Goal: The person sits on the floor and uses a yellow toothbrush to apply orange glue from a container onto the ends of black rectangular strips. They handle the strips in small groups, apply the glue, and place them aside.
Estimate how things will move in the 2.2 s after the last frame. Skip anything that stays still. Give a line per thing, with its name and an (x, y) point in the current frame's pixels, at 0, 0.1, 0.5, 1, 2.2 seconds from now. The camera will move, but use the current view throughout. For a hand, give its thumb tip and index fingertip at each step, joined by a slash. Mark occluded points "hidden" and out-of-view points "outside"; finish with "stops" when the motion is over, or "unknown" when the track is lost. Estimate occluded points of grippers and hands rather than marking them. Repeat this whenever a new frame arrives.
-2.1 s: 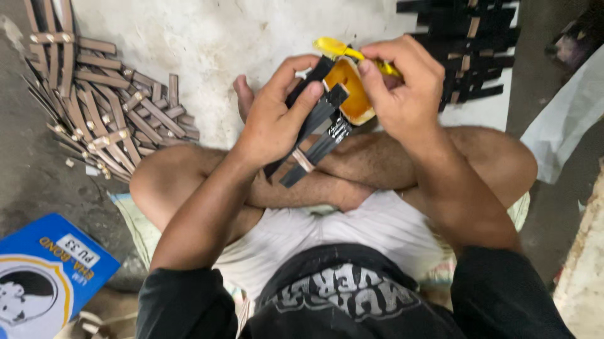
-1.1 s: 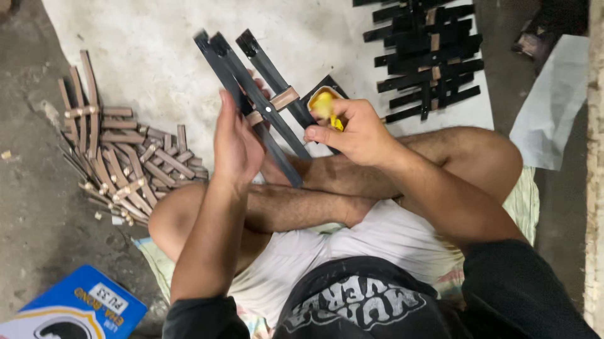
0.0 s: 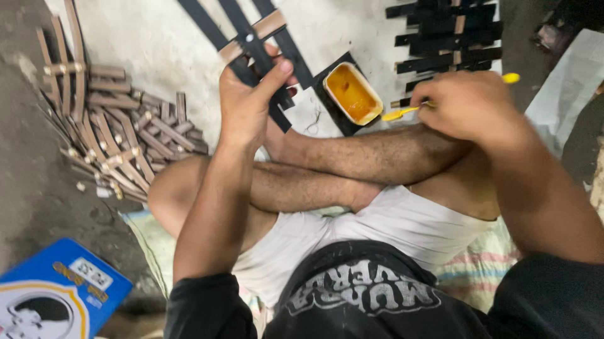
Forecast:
yellow toothbrush: (420, 107) (401, 99) (360, 107) (367, 117) (356, 120)
black and tan three-strip sandal upper: (249, 40) (259, 45) (287, 56) (279, 50) (273, 41)
left hand: (287, 63)/(277, 53) (292, 70)/(286, 62) (313, 84)/(310, 78) (306, 76)/(305, 65) (296, 67)/(298, 46)
right hand: (420, 108)/(414, 101) (412, 107)/(406, 99) (377, 104)/(373, 99) (384, 112)/(377, 106) (369, 118)/(368, 110)

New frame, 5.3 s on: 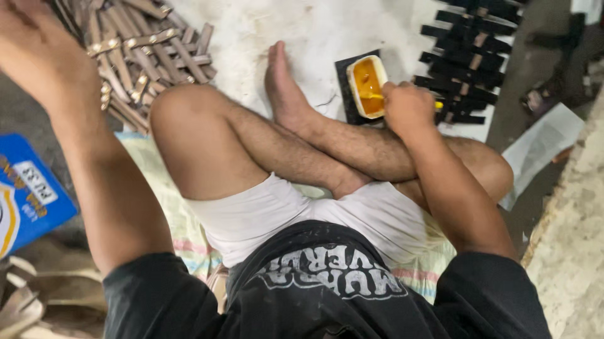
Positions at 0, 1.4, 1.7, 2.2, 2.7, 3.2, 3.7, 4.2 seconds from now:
yellow toothbrush: (385, 98) (450, 83) (423, 67) (415, 62) (417, 51) (413, 73) (402, 70) (415, 84)
black and tan three-strip sandal upper: hidden (378, 29) (349, 40) (342, 122) (338, 126) (337, 116) (335, 118) (343, 114)
left hand: outside (328, 18)/(321, 9) outside/(335, 1) (366, 81)/(380, 56) (359, 85)/(372, 69) (366, 88)/(362, 71) (362, 85)/(361, 69) (376, 100)/(364, 72)
right hand: (384, 94)/(384, 90) (414, 86)/(409, 85) (401, 86)/(404, 73) (416, 73)/(423, 65) (419, 65)/(427, 56) (420, 79)/(424, 74) (410, 77)/(414, 72) (383, 94)/(391, 85)

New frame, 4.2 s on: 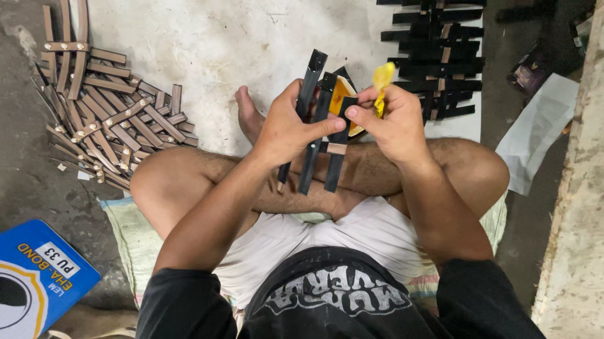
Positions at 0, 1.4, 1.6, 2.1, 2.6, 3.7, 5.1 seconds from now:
yellow toothbrush: (380, 94) (402, 87) (406, 84) (361, 111) (378, 133) (362, 126) (341, 129)
black and tan three-strip sandal upper: (316, 139) (326, 109) (325, 100) (288, 76) (280, 68) (275, 54) (280, 57)
left hand: (341, 123)/(325, 96) (296, 85)/(325, 77) (323, 107)/(342, 105) (292, 88)/(307, 84) (286, 75)/(298, 69) (274, 64)/(297, 53) (299, 97)/(306, 83)
right hand: (350, 111)/(357, 100) (370, 105)/(370, 97) (367, 102)/(368, 93) (371, 111)/(374, 103) (380, 131)/(379, 121) (337, 140)/(336, 120) (355, 131)/(353, 121)

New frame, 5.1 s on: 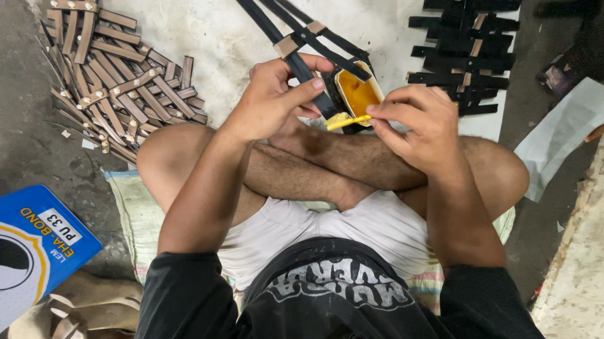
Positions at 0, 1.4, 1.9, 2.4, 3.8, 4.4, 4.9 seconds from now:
yellow toothbrush: (361, 119) hidden (431, 8) (384, 67) (430, 63) (407, 55) (395, 84)
black and tan three-strip sandal upper: (302, 36) hidden outside stops
black and tan three-strip sandal upper: (74, 7) (74, 7) (50, 12) (13, 20) (326, 129) (327, 141) (322, 134)
left hand: (321, 82)/(330, 67) (313, 81)/(294, 36) unknown

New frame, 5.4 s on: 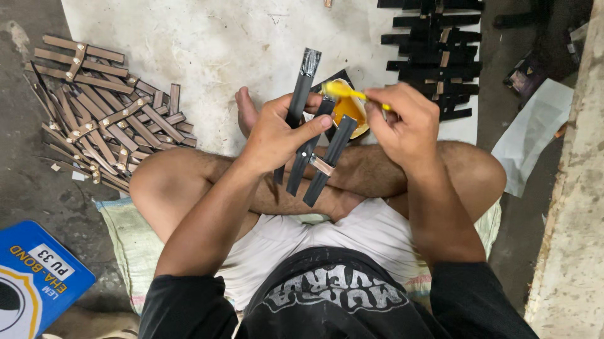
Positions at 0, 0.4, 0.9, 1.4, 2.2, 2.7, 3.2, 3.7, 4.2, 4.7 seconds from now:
yellow toothbrush: (359, 94) (386, 103) (361, 108) (364, 95) (387, 101) (354, 109) (359, 111) (353, 121) (350, 124) (329, 131)
black and tan three-strip sandal upper: (305, 153) (319, 143) (302, 145) (301, 149) (328, 93) (287, 65) (289, 66) (291, 61) (292, 63) (286, 52)
left hand: (326, 119)/(322, 102) (341, 131)/(327, 110) (326, 125)/(304, 104) (324, 126)/(303, 101) (339, 122)/(344, 110) (306, 92)/(302, 83) (308, 94)/(305, 84) (307, 93)/(307, 75) (307, 93)/(307, 78) (296, 77)/(306, 66)
right hand: (376, 102)/(375, 92) (354, 118)/(360, 106) (372, 110)/(375, 100) (376, 105)/(377, 96) (361, 115)/(367, 104) (366, 112)/(367, 104) (370, 118)/(371, 110) (365, 123)/(366, 116) (358, 128)/(358, 120) (342, 134)/(342, 124)

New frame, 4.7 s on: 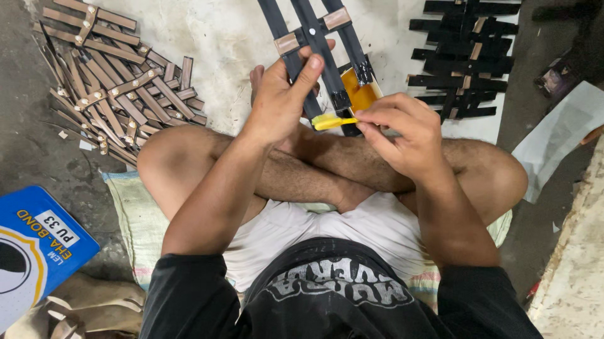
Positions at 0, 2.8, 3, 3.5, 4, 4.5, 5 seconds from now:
yellow toothbrush: (349, 121) (383, 102) (407, 99) (402, 94) (386, 90) (413, 119) (389, 94)
black and tan three-strip sandal upper: (312, 31) hidden hidden hidden outside stops
black and tan three-strip sandal upper: (86, 25) hidden (274, 99) (324, 156) (326, 157) (345, 144) (325, 145)
right hand: (363, 124)/(364, 114) (385, 98)/(385, 96) (412, 106)/(410, 102) (415, 104)/(419, 96) (397, 99)/(398, 90) (373, 125)/(379, 117) (404, 100)/(407, 94)

